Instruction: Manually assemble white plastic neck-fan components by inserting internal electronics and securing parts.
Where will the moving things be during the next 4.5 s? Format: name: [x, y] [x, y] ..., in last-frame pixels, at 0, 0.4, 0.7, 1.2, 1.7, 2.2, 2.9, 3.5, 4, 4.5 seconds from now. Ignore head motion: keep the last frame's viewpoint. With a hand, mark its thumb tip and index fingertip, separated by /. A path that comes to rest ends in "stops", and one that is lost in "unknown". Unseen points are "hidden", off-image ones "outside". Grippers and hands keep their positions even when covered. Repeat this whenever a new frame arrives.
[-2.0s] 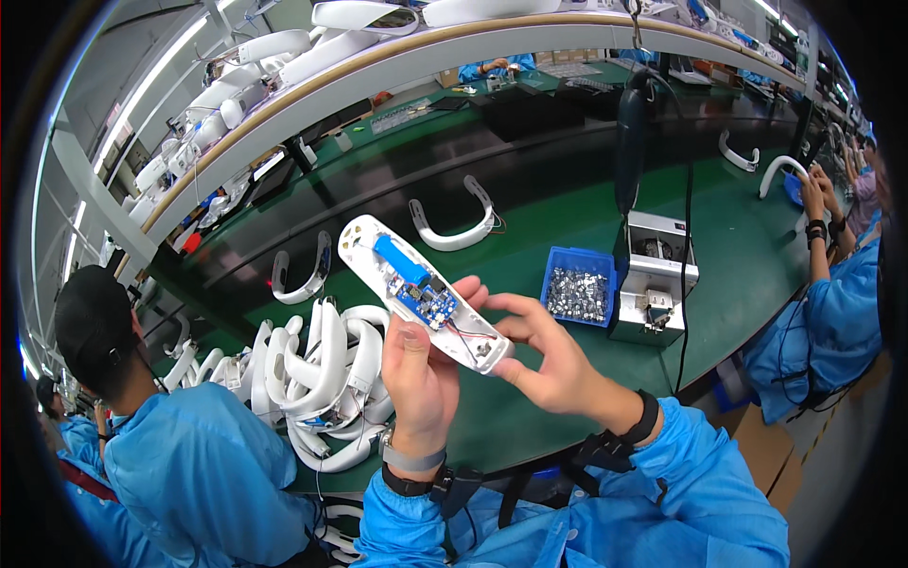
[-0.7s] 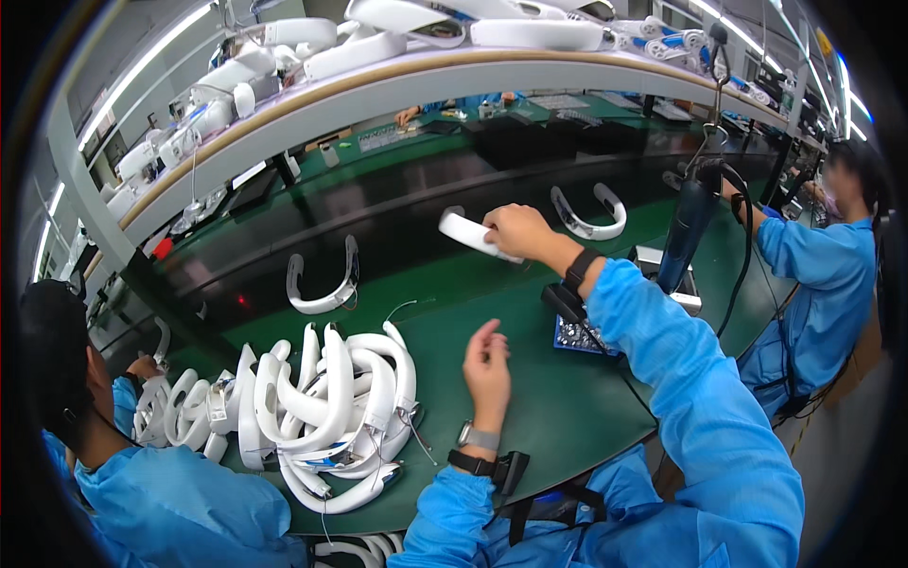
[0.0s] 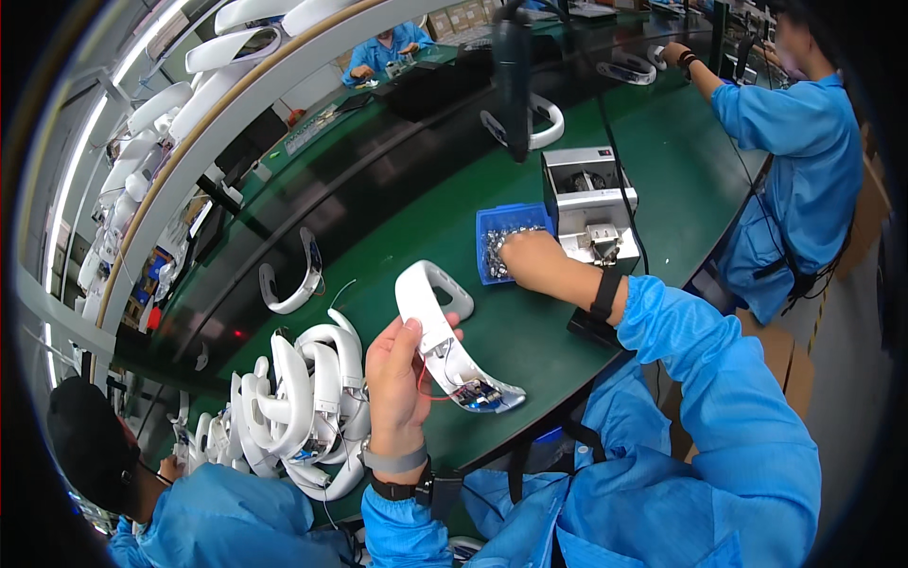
white neck fan assembly: [436, 329] [449, 329] [453, 326] [458, 323] [456, 319] [454, 323] [460, 303] [458, 301] [454, 308] [451, 303]
dark electric screwdriver: [512, 82] [512, 82] [512, 82] [512, 82] [512, 82] [512, 82] [621, 162] [621, 180] [555, 148] [418, 186]
small metal clip: hidden hidden [504, 252] [480, 323] [471, 344] hidden hidden hidden hidden hidden
left hand: [411, 321]/[432, 306] [432, 323]/[451, 310] [431, 325]/[455, 309] [439, 326]/[460, 308] [461, 339]/[462, 308] [462, 336]/[460, 306] [464, 312]/[463, 288] [465, 311]/[460, 287] stops
right hand: [519, 263]/[517, 259] [520, 263]/[518, 261] [510, 258]/[511, 254] [492, 322]/[492, 317] [486, 345]/[486, 331] [505, 310]/[506, 277] [577, 189]/[582, 155] [588, 203]/[596, 172] [613, 112]/[514, 93] [477, 77]/[364, 138]

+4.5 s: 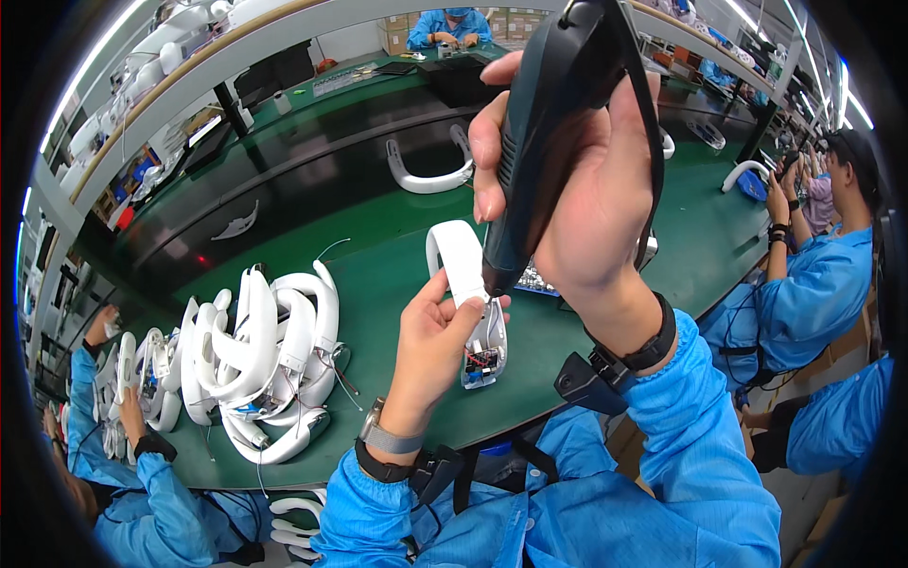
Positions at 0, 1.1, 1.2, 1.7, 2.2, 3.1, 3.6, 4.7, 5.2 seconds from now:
white neck fan assembly: [467, 284] [458, 281] [456, 283] [464, 298] [455, 289] [469, 288] [471, 280] [445, 272] [456, 337]
dark electric screwdriver: [546, 142] [547, 161] [542, 164] [516, 143] [657, 236] [672, 194] [612, 176] [516, 172] [611, 105]
left hand: [482, 298]/[479, 265] [477, 303]/[476, 263] [475, 303]/[474, 262] [463, 296]/[469, 271] [489, 314]/[464, 299] [509, 314]/[491, 291] [516, 317]/[497, 285] [509, 319]/[487, 282] [456, 365]/[458, 320]
right hand: [646, 76]/[491, 73] [646, 102]/[440, 140] [631, 101]/[431, 149] [660, 107]/[537, 157] [715, 264]/[647, 207] [758, 186]/[649, 145] [743, 176]/[558, 108] [626, 155]/[412, 175] [534, 261]/[572, 190]

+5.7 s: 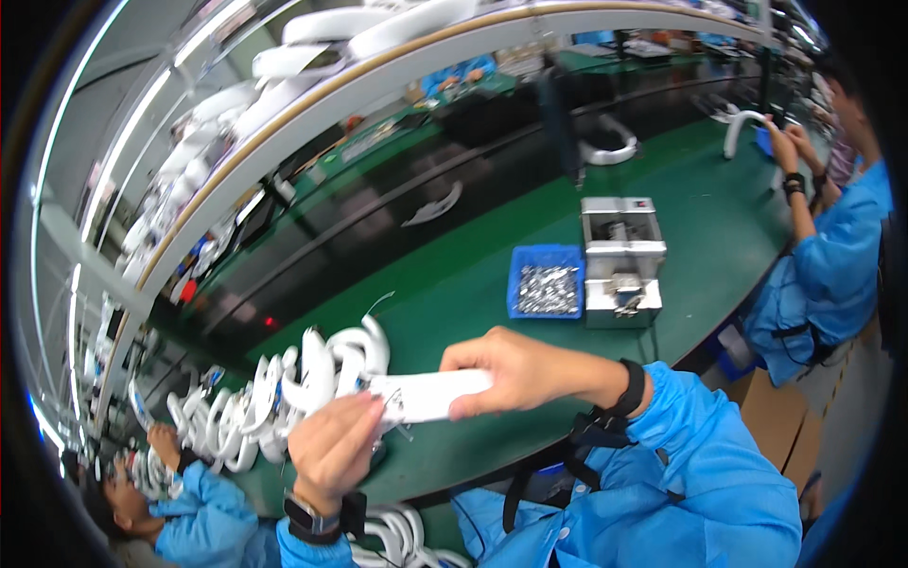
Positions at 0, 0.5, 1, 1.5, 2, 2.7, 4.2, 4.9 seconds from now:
white neck fan assembly: [426, 395] [398, 350] [413, 353] [418, 355] [419, 356] [416, 339] [446, 243] [470, 237]
left hand: [381, 421]/[379, 402] [348, 342]/[347, 341] [362, 345]/[368, 345] [374, 339]/[372, 335] [387, 341]/[381, 334] [387, 324]/[404, 319] [444, 329]/[439, 311] [457, 328]/[465, 320]
right hand: [453, 416]/[450, 394] [407, 372]/[413, 347] [428, 368]/[428, 347] [426, 376]/[431, 352] [425, 379]/[432, 354] [429, 376]/[429, 349] [459, 257]/[441, 242] [470, 241]/[470, 238]

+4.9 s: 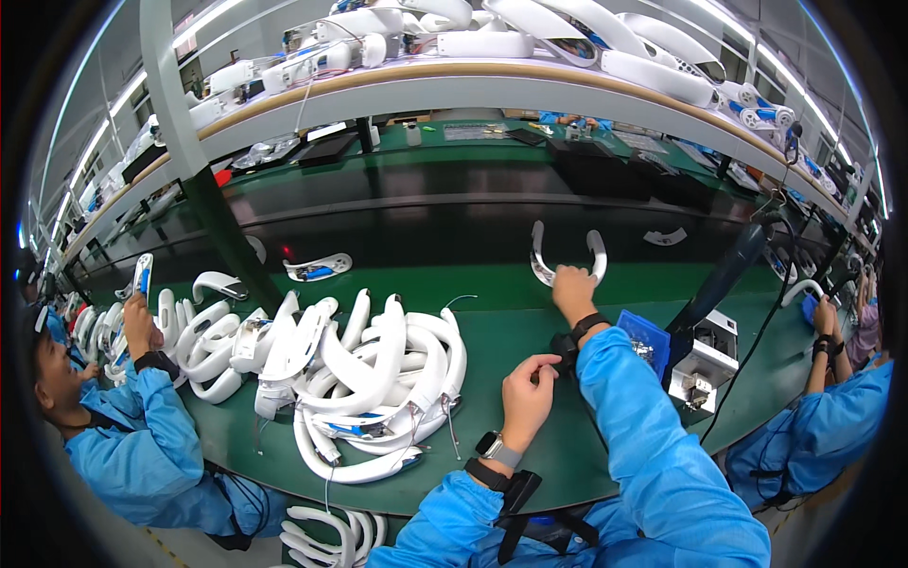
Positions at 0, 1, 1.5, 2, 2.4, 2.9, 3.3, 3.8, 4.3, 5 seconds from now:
white neck fan assembly: [556, 277] [561, 295] [557, 281] [570, 261] [630, 282] stops
white fan arm shell with circuit board and battery: [318, 268] [318, 268] [318, 268] [318, 268] [348, 260] [382, 268] [411, 256] [534, 303] [501, 312] [579, 283]
white curved neckband with loose wires: hidden hidden hidden hidden [293, 283] [293, 283] [293, 283] [293, 283] [300, 295] [403, 280]
left hand: [546, 364]/[555, 359] [565, 285]/[611, 277] [552, 278]/[584, 262] [539, 283]/[558, 261] [455, 282]/[470, 260] [479, 282]/[499, 264] [574, 318]/[602, 309] [342, 230]/[349, 222] [284, 273]/[303, 253] [407, 239]/[402, 236]
right hand: [561, 282]/[562, 279] [590, 374]/[600, 304] [599, 346]/[621, 290] [560, 261]/[562, 252] [435, 264]/[423, 242] [459, 286]/[457, 275] [450, 280]/[447, 258] [512, 352]/[520, 329] [509, 364]/[513, 339] [518, 342]/[531, 316]

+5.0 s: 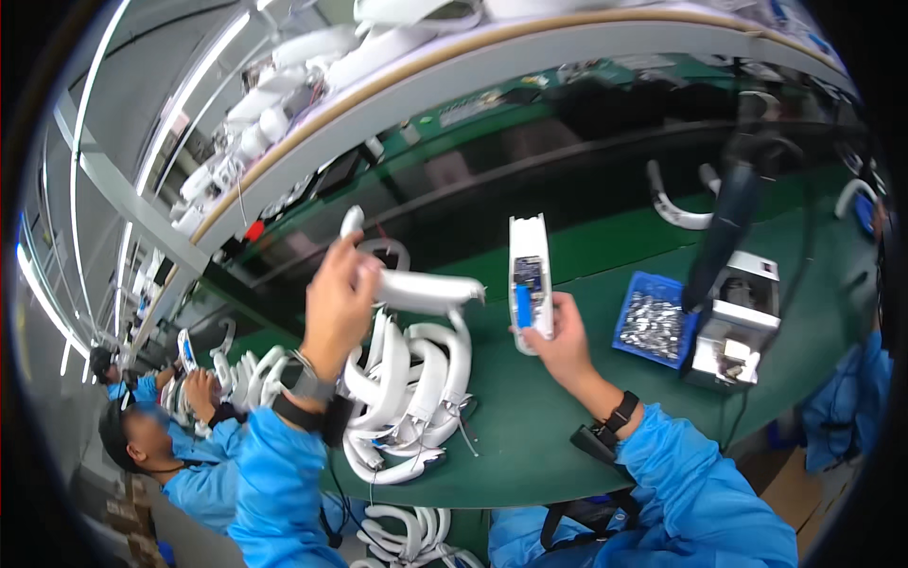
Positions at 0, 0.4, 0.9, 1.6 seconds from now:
white fan arm shell with circuit board and battery: [531, 281] [628, 417] [644, 482] [649, 479]
white curved neckband with loose wires: [409, 290] [509, 328] [530, 406] [529, 400]
left hand: [370, 269]/[369, 265] [513, 380]/[519, 321] [550, 447]/[554, 415] [546, 438]/[551, 408]
right hand: [525, 331]/[537, 299] [605, 413]/[600, 376] [640, 479]/[632, 433] [652, 487]/[642, 437]

